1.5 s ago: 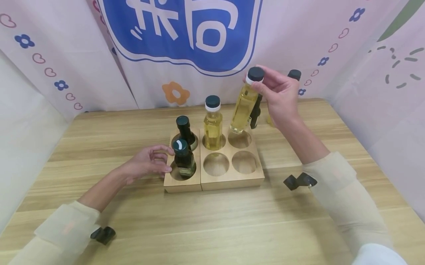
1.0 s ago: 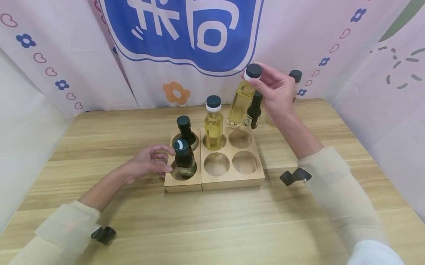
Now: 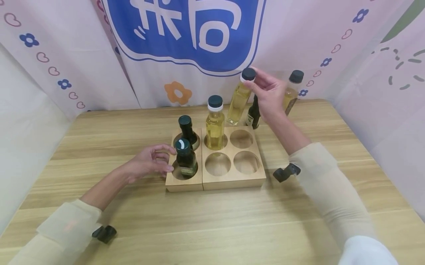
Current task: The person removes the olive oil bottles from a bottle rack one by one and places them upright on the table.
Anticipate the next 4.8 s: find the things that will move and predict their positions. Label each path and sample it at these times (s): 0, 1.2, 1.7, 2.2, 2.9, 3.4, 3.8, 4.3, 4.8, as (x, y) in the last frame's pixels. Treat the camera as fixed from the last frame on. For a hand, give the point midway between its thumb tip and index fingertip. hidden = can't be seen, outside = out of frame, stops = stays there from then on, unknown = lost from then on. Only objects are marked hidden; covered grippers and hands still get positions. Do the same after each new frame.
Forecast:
right hand: (241, 75) (234, 83) (231, 81) (229, 80) (232, 80) (236, 83) (228, 90) (213, 101) (206, 103)

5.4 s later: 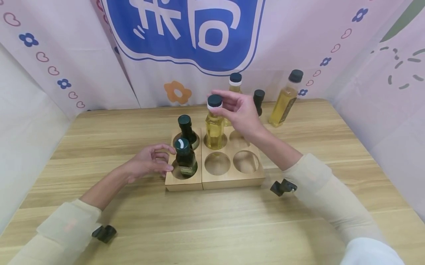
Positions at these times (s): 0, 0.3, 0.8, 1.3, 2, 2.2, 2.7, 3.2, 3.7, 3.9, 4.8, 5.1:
clear yellow oil bottle with white collar: (214, 124) (215, 123) (214, 123) (214, 124) (214, 123) (214, 121) (218, 110) (218, 105) (216, 99) (216, 97) (213, 96) (212, 99)
right hand: (205, 102) (205, 102) (206, 102) (206, 102) (206, 101) (207, 96) (213, 82) (214, 75) (213, 70) (215, 67) (208, 69) (204, 74)

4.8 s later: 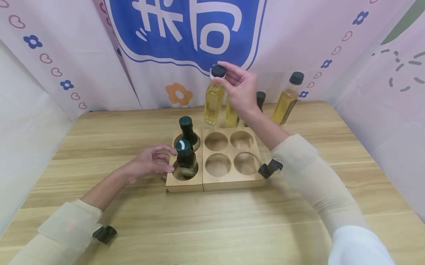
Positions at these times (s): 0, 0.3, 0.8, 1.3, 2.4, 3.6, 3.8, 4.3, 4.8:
clear yellow oil bottle with white collar: (214, 97) (213, 101) (211, 103) stops
right hand: (210, 71) (206, 76) (202, 81) (199, 83) (199, 81) (221, 102) (230, 112) (244, 126) (246, 138)

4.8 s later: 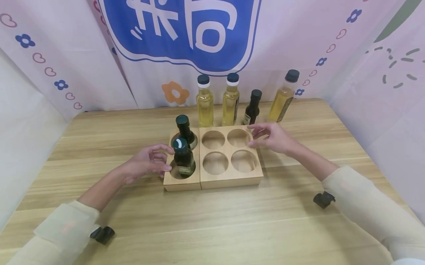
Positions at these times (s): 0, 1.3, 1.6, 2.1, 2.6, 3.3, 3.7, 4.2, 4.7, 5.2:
dark green oil bottle with white-marked cap: (183, 158) (183, 158) (183, 158) (183, 158) (183, 158) (184, 158) (184, 158) (183, 156) (180, 150) (176, 147)
left hand: (166, 161) (166, 161) (165, 154) (160, 139) (166, 134) (181, 147) (181, 147) (180, 144) (177, 136) (173, 132)

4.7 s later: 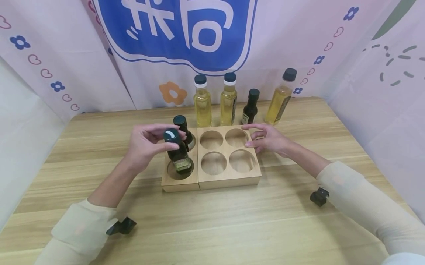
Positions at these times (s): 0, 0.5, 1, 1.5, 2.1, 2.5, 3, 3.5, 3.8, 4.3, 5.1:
dark green oil bottle with white-marked cap: (178, 151) (174, 148) (167, 141) (158, 136) (152, 128) (152, 123) (154, 114) (159, 106) (163, 104) (172, 106) (179, 111)
left hand: (174, 137) (170, 133) (159, 122) (150, 115) (142, 106) (143, 102) (145, 94) (151, 88) (155, 86) (166, 90) (175, 97)

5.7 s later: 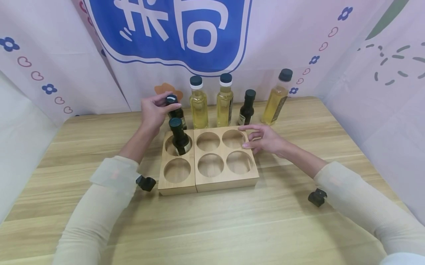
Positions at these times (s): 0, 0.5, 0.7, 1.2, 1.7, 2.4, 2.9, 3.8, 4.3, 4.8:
left hand: (172, 98) (172, 97) (172, 97) (167, 98) (160, 103) (169, 116) (175, 124) (174, 123) (174, 123) (171, 122)

